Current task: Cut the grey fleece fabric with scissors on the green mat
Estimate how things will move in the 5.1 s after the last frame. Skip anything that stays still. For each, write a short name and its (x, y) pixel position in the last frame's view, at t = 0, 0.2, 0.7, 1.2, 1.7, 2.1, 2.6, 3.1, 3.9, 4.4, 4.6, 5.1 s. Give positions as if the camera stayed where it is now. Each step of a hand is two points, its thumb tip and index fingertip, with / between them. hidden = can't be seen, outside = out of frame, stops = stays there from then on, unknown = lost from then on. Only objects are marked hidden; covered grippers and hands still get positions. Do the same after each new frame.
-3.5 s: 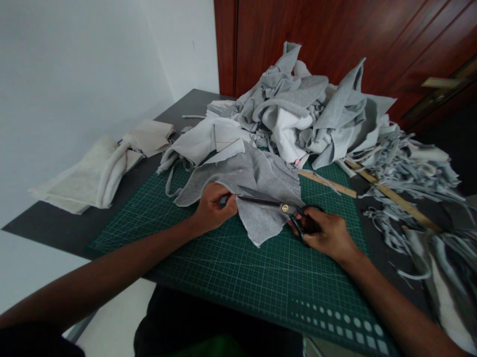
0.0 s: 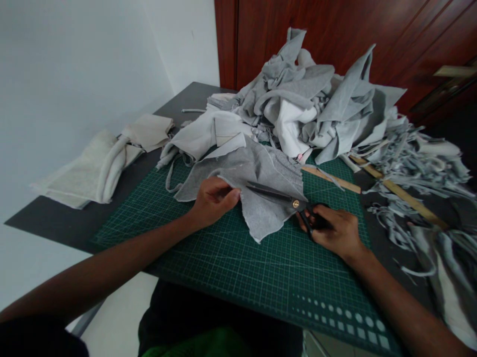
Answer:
black tailor scissors: (296, 204) (294, 208) (291, 209) (289, 208) (291, 208) (290, 208) (290, 208) (289, 208) (289, 208) (294, 204) (305, 196) (294, 191)
left hand: (241, 191)/(233, 202) (241, 191)/(237, 200) (243, 193)/(237, 201) (243, 194)/(237, 203) (243, 195)/(240, 203) (243, 196)/(241, 202) (243, 197)/(237, 204) (245, 198)/(235, 208) (245, 200)/(236, 208) (249, 200)/(241, 208) (248, 200)/(245, 208) (256, 206)/(256, 217)
right hand: (304, 218)/(308, 222) (304, 219)/(310, 224) (304, 220)/(309, 225) (304, 219)/(308, 224) (308, 220)/(308, 221) (307, 218)/(308, 222) (307, 218)/(307, 220) (308, 218)/(308, 221) (309, 219)/(308, 222) (309, 217)/(311, 222) (305, 214)/(316, 221) (281, 230)/(291, 223)

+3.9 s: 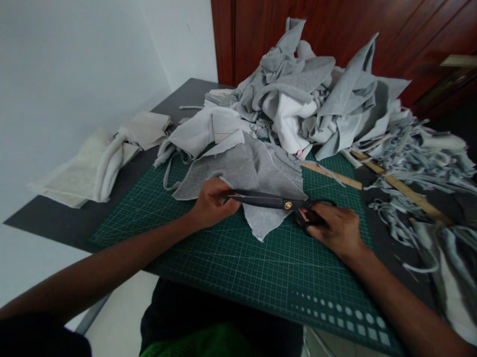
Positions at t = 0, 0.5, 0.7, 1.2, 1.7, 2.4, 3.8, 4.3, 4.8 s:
black tailor scissors: (288, 205) (293, 201) (304, 192) (293, 188) (293, 185) (294, 188) (291, 192) (300, 199) (293, 205)
left hand: (242, 197)/(233, 206) (246, 198)/(239, 206) (245, 197)/(242, 206) (254, 203)/(254, 214) (252, 184)/(262, 209) (256, 191)/(255, 202) (262, 194)/(258, 204) (252, 193)/(246, 204) (248, 199)/(239, 202)
right hand: (308, 216)/(307, 219) (308, 214)/(311, 220) (305, 211)/(315, 218) (279, 227)/(290, 220) (280, 215)/(290, 216) (286, 214)/(294, 215) (293, 214)/(299, 218) (299, 222)/(312, 219) (299, 223)/(308, 224)

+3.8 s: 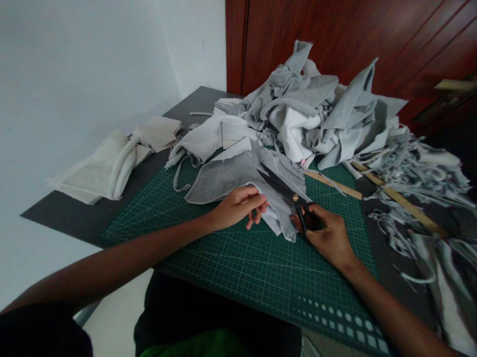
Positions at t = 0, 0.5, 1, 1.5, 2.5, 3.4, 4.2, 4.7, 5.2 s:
black tailor scissors: (295, 198) (303, 205) (297, 211) (294, 211) (294, 211) (295, 211) (297, 214) (294, 212) (293, 212)
left hand: (269, 199)/(265, 208) (262, 197)/(255, 207) (258, 202)/(249, 204) (257, 203)/(249, 205) (260, 208)/(247, 206) stops
right hand: (297, 219)/(302, 223) (302, 227)/(315, 224) (302, 228)/(311, 229) (309, 226)/(312, 228) (312, 228)/(312, 228) (317, 228)/(312, 228) (309, 229)/(312, 232) (316, 228)/(312, 231) (318, 229)/(312, 228)

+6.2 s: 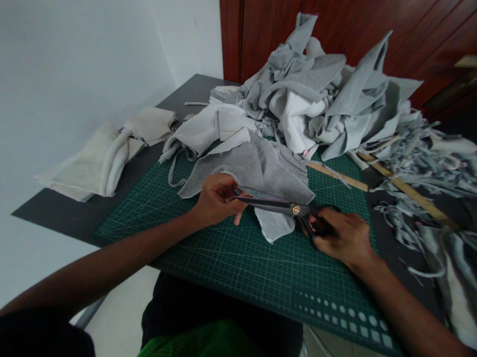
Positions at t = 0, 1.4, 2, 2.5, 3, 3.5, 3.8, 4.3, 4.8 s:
black tailor scissors: (296, 209) (301, 202) (303, 203) (300, 205) (300, 206) (300, 205) (298, 206) (298, 205) (292, 205)
left hand: (256, 208)/(242, 203) (242, 187)/(242, 205) (230, 181)/(232, 198) (232, 183)/(233, 201) (235, 184)/(232, 207) (236, 183)/(231, 207) (237, 184)/(232, 207) (237, 184)/(232, 206) (235, 179)/(231, 198)
right hand: (319, 223)/(316, 226) (312, 220)/(317, 223) (315, 220)/(319, 222) (317, 221)/(318, 223) (316, 220)/(320, 224) (317, 220)/(321, 224) (314, 220)/(319, 225) (317, 220)/(321, 226) (309, 220)/(314, 227)

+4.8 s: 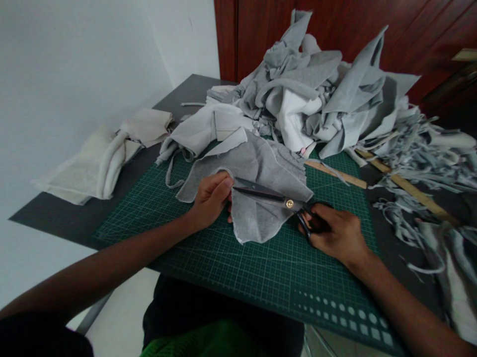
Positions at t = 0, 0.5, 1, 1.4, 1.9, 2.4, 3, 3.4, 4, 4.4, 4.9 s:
black tailor scissors: (290, 204) (289, 203) (287, 196) (286, 189) (298, 181) (301, 185) stops
grey fleece fabric piece: (250, 175) (248, 172) (249, 170) (255, 168) (259, 165) (259, 166) (261, 165) stops
left hand: (231, 179)/(228, 199) (232, 177)/(229, 199) (239, 170)/(228, 190) (253, 170)/(241, 188) (261, 158)/(252, 173) (257, 159)/(253, 174) (262, 161)/(256, 175) stops
right hand: (307, 218)/(312, 226) (304, 224)/(309, 229) (307, 219)/(307, 222) (305, 213)/(308, 218) (309, 204)/(317, 209) (312, 206)/(319, 210) (312, 206)/(318, 211) (311, 206)/(319, 211) stops

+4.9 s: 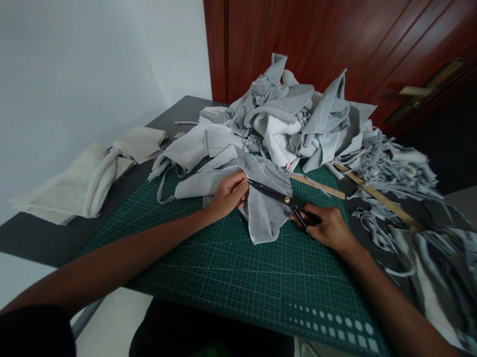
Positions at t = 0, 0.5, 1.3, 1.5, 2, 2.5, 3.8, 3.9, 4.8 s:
left hand: (250, 181)/(245, 193) (252, 181)/(246, 193) (252, 183)/(247, 193) (252, 184)/(248, 194) (252, 182)/(248, 194) (251, 182)/(247, 193) (251, 182)/(248, 192) (251, 182)/(248, 192) (264, 200)/(264, 206)
right hand: (296, 219)/(307, 225) (296, 214)/(310, 223) (295, 219)/(306, 225) (296, 218)/(307, 225) (299, 217)/(307, 225) (297, 219)/(306, 225) (299, 220)/(307, 225) (303, 220)/(308, 224) (283, 227)/(288, 223)

